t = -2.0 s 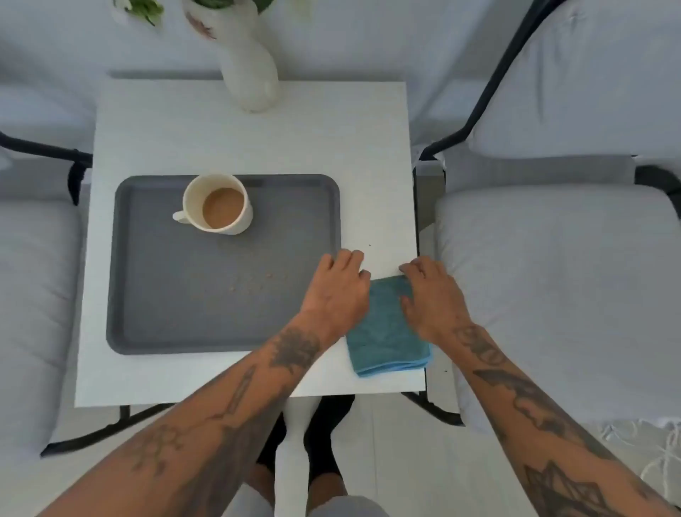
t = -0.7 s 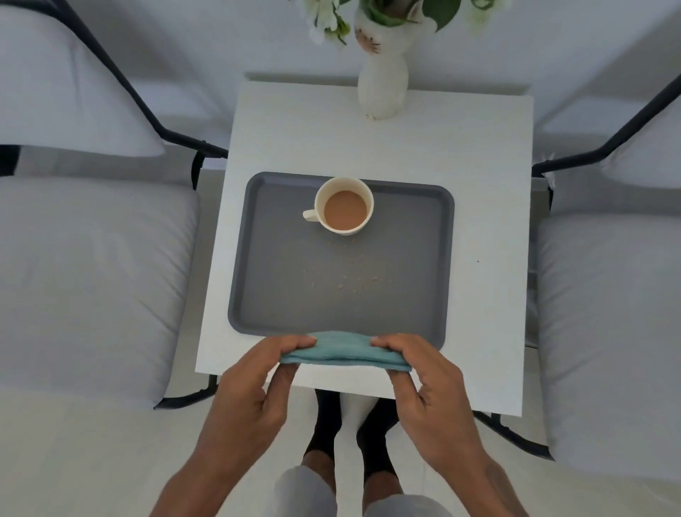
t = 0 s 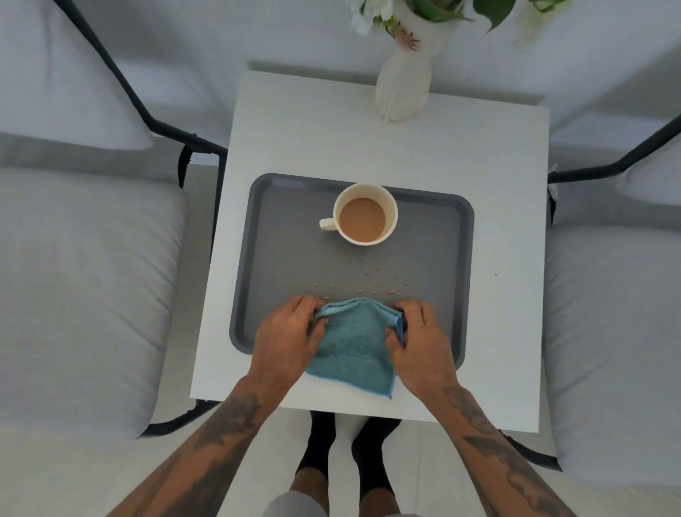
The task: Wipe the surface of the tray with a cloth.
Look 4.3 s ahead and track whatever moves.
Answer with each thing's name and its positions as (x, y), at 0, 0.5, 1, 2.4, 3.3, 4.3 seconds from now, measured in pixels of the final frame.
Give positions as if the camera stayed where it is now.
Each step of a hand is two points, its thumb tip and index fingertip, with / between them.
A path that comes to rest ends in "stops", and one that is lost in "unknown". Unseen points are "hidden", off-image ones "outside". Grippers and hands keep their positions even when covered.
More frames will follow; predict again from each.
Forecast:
teal cloth: (355, 344) (354, 341) (355, 339) (338, 322) (359, 333) (336, 305)
cream cup of coffee: (365, 215) (365, 215) (365, 215) (363, 334) (302, 213) (271, 196)
left hand: (324, 317)/(321, 310) (319, 317)/(315, 300) (340, 246)/(319, 187) (328, 379)/(310, 330) (342, 372)/(339, 350) (270, 322)/(245, 280)
right hand: (388, 328)/(394, 309) (391, 329)/(403, 312) (370, 259)/(406, 209) (335, 371)/(377, 307) (277, 248)/(312, 193) (303, 318)/(303, 280)

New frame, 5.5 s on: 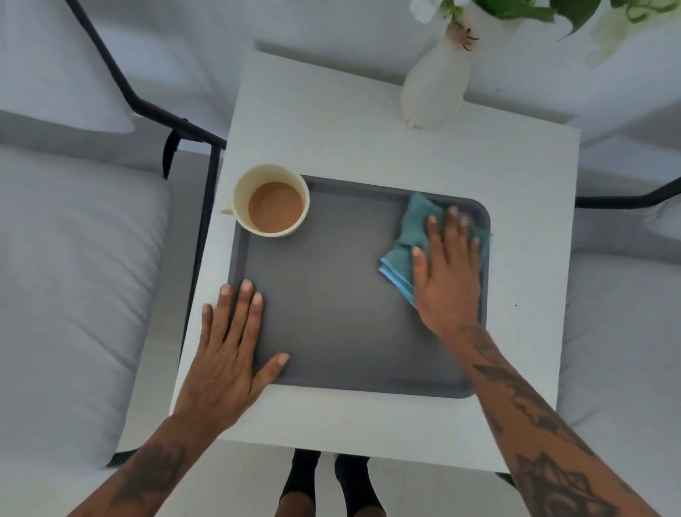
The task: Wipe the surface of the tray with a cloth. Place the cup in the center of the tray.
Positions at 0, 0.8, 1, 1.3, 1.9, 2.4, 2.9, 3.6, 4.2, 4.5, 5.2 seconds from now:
teal cloth: (428, 254) (298, 329) (314, 335) (426, 325) (334, 332) (400, 377) (438, 442) (498, 461) (485, 464) outside (476, 372)
left hand: (284, 353)/(257, 298) (287, 355)/(259, 292) (283, 349)/(254, 291) (285, 350)/(266, 296) (288, 356)/(265, 298) (285, 361)/(260, 312) (471, 444)/(438, 360) outside/(608, 441) outside/(609, 512) outside (500, 352)/(513, 337)
right hand: (421, 250)/(437, 222) (270, 358)/(259, 343) (300, 355)/(287, 336) (412, 335)/(411, 298) (314, 356)/(317, 313) (405, 419)/(402, 375) (546, 439)/(517, 423) outside/(594, 471) outside/(644, 497) outside (555, 382)/(557, 358)

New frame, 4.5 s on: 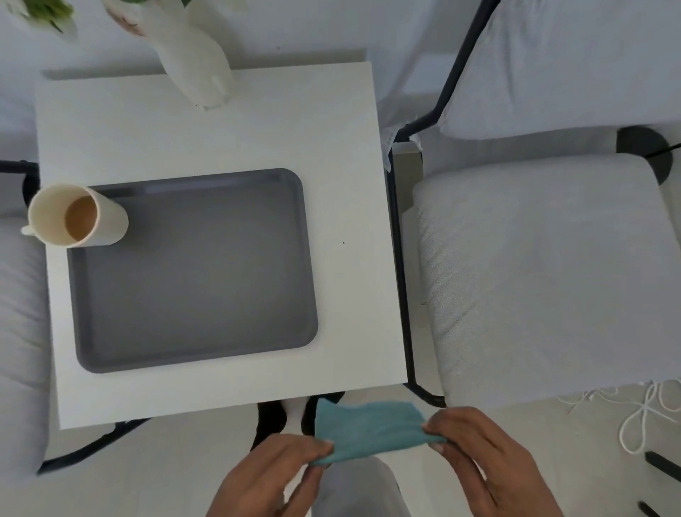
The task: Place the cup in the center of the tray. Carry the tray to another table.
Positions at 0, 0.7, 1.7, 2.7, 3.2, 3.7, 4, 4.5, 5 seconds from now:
teal cloth: (370, 430) (365, 311) (409, 308) stops
cream cup of coffee: (77, 216) (77, 216) (71, 217) (177, 264) (188, 263) (188, 263) (188, 263) outside hidden
gray tray: (191, 268) (191, 268) (191, 268) (191, 268) (191, 268) (194, 272) (196, 272) (12, 307) hidden
left hand: (321, 469)/(329, 456) (324, 289)/(334, 272) (69, 254)/(44, 188) (175, 294)/(156, 231) (91, 298)/(66, 261) (130, 308)/(104, 263) (133, 309)/(102, 257) outside unknown
right hand: (438, 435)/(424, 428) (376, 301)/(379, 279) (65, 251)/(71, 176) (166, 299)/(179, 228) (280, 265)/(288, 238) (279, 271)/(289, 239) (280, 272)/(287, 240) (194, 267)/(194, 193) unknown

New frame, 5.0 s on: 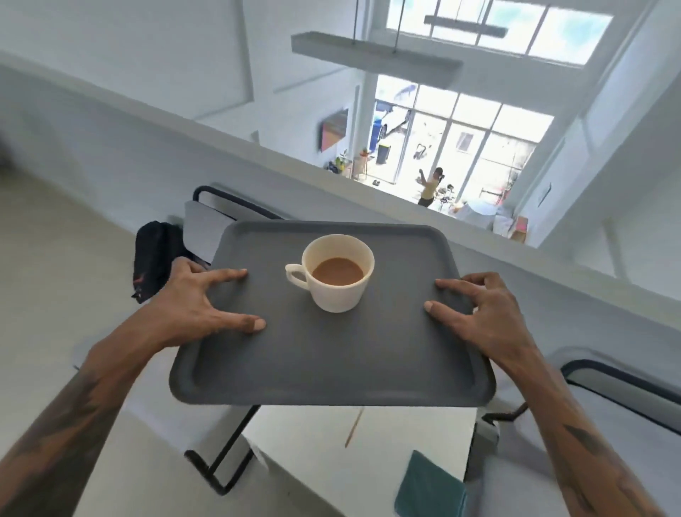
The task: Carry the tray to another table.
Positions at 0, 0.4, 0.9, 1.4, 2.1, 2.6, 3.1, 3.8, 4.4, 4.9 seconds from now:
cream cup of coffee: (337, 272) (44, 294) hidden hidden hidden hidden hidden hidden hidden hidden
gray tray: (334, 310) (88, 350) hidden hidden hidden hidden hidden hidden hidden hidden
left hand: (261, 326)/(247, 271) outside unknown
right hand: (428, 306)/(436, 282) (232, 289)/(246, 253) unknown

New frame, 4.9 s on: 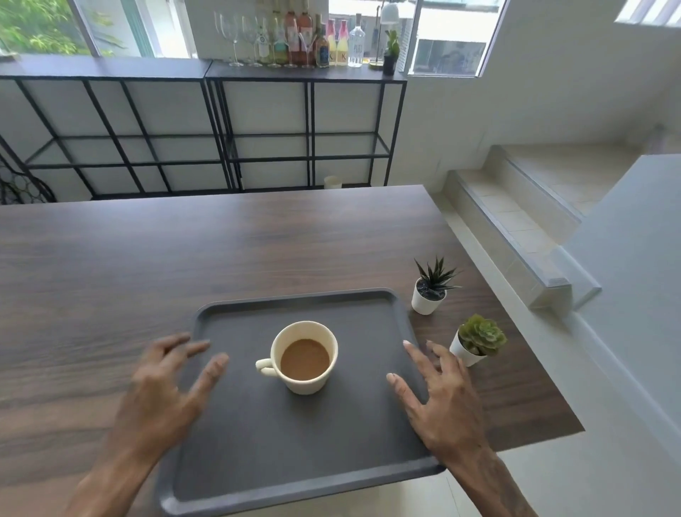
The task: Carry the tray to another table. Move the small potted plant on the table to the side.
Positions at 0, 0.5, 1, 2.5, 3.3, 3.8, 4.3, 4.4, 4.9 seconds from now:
cream cup of coffee: (304, 357) (304, 357) (304, 357) (304, 357) (304, 357) (305, 355) (301, 298) (301, 291) (301, 287)
gray tray: (302, 391) (302, 391) (302, 391) (302, 391) (302, 391) (306, 391) (301, 326) (302, 318) (301, 313)
spiky dark succulent in white pot: (430, 289) (431, 289) (430, 285) outside (1, 420) stops
light green rosette succulent in white pot: (476, 341) (477, 341) (475, 339) (59, 322) stops
left hand: (226, 361)/(215, 348) (429, 307)/(410, 260) (436, 304)/(428, 283) (35, 420)/outside (173, 399)/(177, 380) (251, 386)/(247, 354) (258, 324)/(252, 301) (258, 317)/(252, 294) (259, 312)/(253, 287)
right hand: (394, 376)/(407, 347) (450, 362)/(505, 315) (450, 351)/(483, 325) (58, 343)/(58, 306) (329, 250)/(326, 234) (368, 382)/(376, 351) (355, 319)/(363, 294) (355, 312)/(360, 286) (355, 308)/(360, 283)

